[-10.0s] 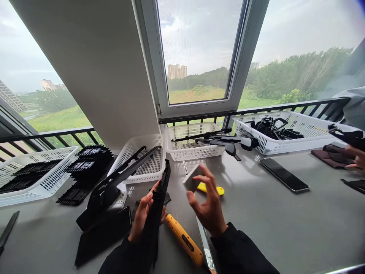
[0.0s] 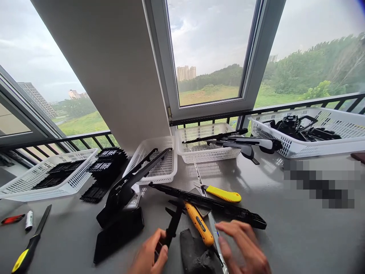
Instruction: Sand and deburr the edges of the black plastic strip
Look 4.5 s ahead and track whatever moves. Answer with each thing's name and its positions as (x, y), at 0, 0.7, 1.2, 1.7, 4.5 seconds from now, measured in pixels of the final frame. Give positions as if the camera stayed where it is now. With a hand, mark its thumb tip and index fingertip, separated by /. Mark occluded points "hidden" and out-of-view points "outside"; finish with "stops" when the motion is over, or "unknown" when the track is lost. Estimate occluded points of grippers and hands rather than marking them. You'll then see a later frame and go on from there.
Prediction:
long black plastic strip: (208, 203) (200, 197) (195, 199) (185, 203) (166, 203)
black caliper: (172, 225) (199, 209) (229, 192) (197, 189) (197, 201)
left hand: (167, 245)/(170, 247) (204, 203)/(208, 195) (207, 180)/(198, 181) (188, 188)/(184, 184) (147, 171)/(146, 179)

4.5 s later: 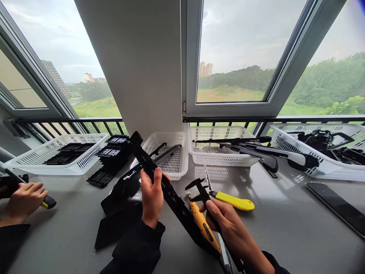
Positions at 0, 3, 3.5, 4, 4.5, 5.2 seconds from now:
long black plastic strip: (174, 202) (141, 164) stops
long black plastic strip: (254, 154) (177, 197) (184, 204) (187, 207) (186, 208) (186, 213)
black caliper: (209, 207) (203, 203) (210, 190) (226, 185) (225, 184) (227, 186)
left hand: (159, 165)/(156, 173) (177, 181)/(192, 196) (181, 190)/(196, 191) (185, 195)/(203, 200) (185, 191)/(205, 205) (188, 195)/(205, 205)
right hand: (205, 200)/(199, 216) (185, 229)/(179, 220) (210, 192)/(208, 192) (225, 184)/(218, 182) (220, 185)/(218, 180) (223, 188)/(218, 179)

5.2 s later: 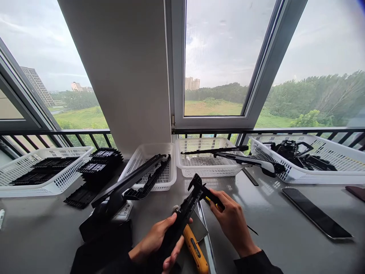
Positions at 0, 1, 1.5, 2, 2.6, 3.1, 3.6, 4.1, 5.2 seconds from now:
long black plastic strip: (176, 230) (176, 235) (175, 239) (176, 239) (172, 247) (175, 248) (167, 242) (178, 247) (175, 251)
black caliper: (213, 199) (191, 227) (190, 240) (194, 234) (191, 257) (192, 262) (212, 219) (217, 214) (217, 214)
yellow utility knife: (212, 203) (212, 203) (212, 203) (212, 203) (212, 203) (212, 203) (212, 203) (223, 192) (214, 211)
left hand: (177, 210)/(194, 220) (174, 208)/(183, 209) (171, 206)/(183, 215) (172, 208)/(180, 214) (167, 202)/(175, 207) (169, 202)/(177, 208) (170, 207)/(178, 208) (186, 221)/(186, 214) (187, 219)/(187, 217)
right hand: (211, 200)/(206, 191) (202, 231)/(188, 221) (191, 246)/(187, 226) (195, 238)/(196, 229) (207, 255)/(206, 260) (196, 262)/(200, 259) (216, 223)/(215, 208) (228, 194)/(225, 194) (217, 212)/(213, 213)

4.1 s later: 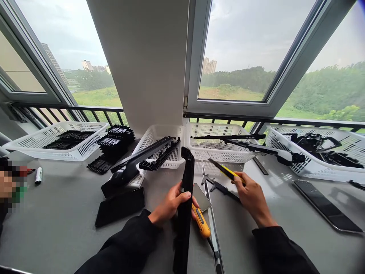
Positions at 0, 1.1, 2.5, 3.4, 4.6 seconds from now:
yellow utility knife: (230, 174) (221, 188) (224, 184) (216, 194) (214, 193)
left hand: (193, 192)/(192, 188) (193, 191)/(193, 190) (195, 193)/(193, 192) (189, 199)/(190, 188) (190, 188)/(192, 181)
right hand: (235, 176)/(231, 176) (223, 189)/(218, 191) (227, 186)/(223, 187) (220, 192)/(215, 195) (215, 194)/(210, 192)

